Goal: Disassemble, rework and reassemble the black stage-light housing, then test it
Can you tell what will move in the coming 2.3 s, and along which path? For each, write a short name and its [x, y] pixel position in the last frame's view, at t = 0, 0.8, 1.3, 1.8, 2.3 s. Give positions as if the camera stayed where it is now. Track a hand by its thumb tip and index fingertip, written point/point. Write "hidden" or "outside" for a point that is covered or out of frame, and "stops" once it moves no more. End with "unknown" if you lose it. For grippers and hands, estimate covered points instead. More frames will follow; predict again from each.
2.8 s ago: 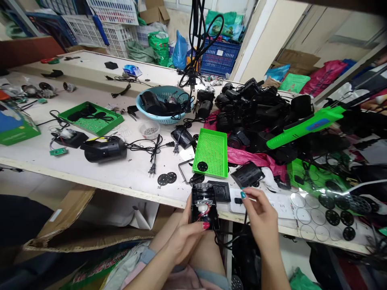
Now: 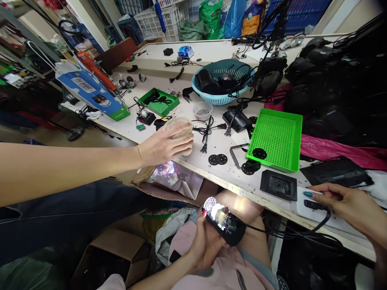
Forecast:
open black stage-light body with cord: [224, 221] [233, 193] [242, 190] [235, 193] [237, 195]
curved black housing cover: [336, 172] [328, 168] [311, 190] [257, 197] [259, 199]
left hand: [208, 213]/[221, 207] [219, 180]/[233, 176] [228, 175]/[244, 177] [233, 178]/[250, 179] [236, 178]/[252, 178]
right hand: [308, 192]/[308, 191] [310, 173]/[351, 157] [316, 223]/[334, 168] [270, 227]/[260, 175] [271, 228]/[262, 176]

